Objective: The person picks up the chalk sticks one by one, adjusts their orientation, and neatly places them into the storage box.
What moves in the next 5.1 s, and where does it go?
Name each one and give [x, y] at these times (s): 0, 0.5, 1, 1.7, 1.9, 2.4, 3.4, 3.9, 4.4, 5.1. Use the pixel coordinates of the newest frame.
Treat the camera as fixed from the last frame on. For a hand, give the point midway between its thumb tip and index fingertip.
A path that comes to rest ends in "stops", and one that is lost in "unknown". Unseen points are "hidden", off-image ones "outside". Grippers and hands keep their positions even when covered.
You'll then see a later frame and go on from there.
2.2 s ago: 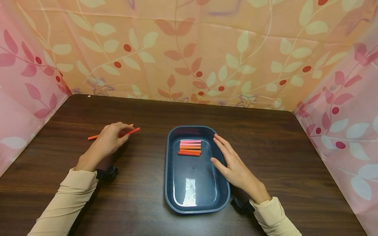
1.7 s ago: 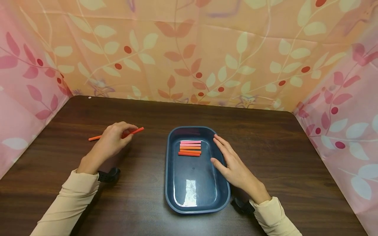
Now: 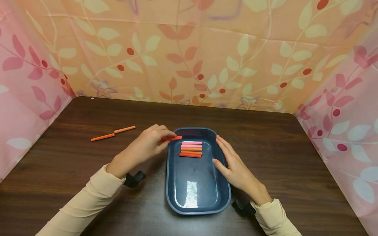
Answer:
red chalk stick: [171, 139] [182, 143] [188, 147] [192, 150] [193, 151] [194, 155] [192, 159] stops
left hand: [172, 141] [182, 146] [189, 149] [194, 152] [194, 152] [194, 154] [194, 158] [193, 159] [195, 156] [195, 154]

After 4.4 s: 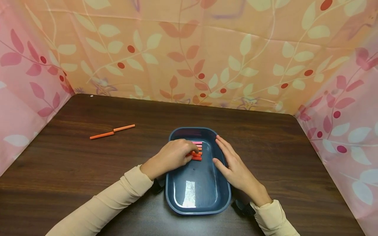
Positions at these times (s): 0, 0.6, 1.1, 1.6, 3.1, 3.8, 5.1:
left hand: [195, 155] [196, 154] [186, 145] [176, 141] [144, 131] [132, 129] [120, 130]

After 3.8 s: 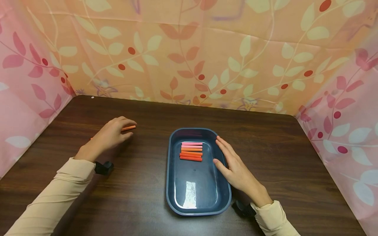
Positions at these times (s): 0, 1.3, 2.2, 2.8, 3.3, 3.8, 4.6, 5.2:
light orange chalk stick: [126, 128] [126, 130] [130, 132] [131, 132] [134, 132] [138, 131] [148, 129] [157, 131]
left hand: [133, 130] [121, 131] [125, 134] [128, 134] [131, 133] [135, 132] [145, 131] [154, 133]

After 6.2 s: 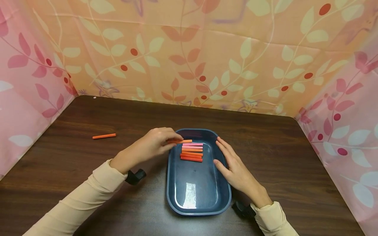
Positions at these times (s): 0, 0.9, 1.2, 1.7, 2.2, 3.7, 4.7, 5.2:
light orange chalk stick: [181, 142] [195, 154] [197, 156] [195, 159] [194, 159] [191, 164] stops
left hand: [179, 145] [193, 156] [196, 158] [195, 160] [194, 161] [195, 160] [184, 148] [171, 142]

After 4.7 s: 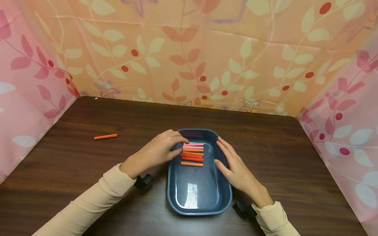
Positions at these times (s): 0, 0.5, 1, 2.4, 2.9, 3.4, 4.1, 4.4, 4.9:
bright orange chalk stick: [106, 136] [106, 136] [106, 136] [106, 136] [106, 136] [106, 136] [107, 137] [108, 137] [114, 136]
left hand: [184, 149] [171, 142] [159, 139] [128, 133] [116, 133] [109, 136] [104, 139] [107, 139] [113, 138]

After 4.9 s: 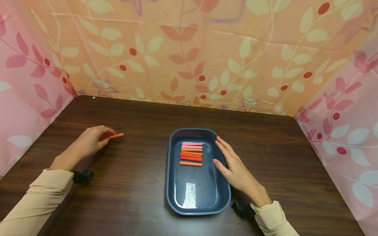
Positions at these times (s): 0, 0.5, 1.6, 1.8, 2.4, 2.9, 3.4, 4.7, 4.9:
bright orange chalk stick: [113, 136] [120, 136] [137, 136] [139, 136] [148, 137] [166, 139] [181, 147] [192, 164] [192, 167]
left hand: [111, 138] [118, 138] [134, 139] [136, 139] [146, 139] [164, 142] [179, 149] [192, 166] [192, 167]

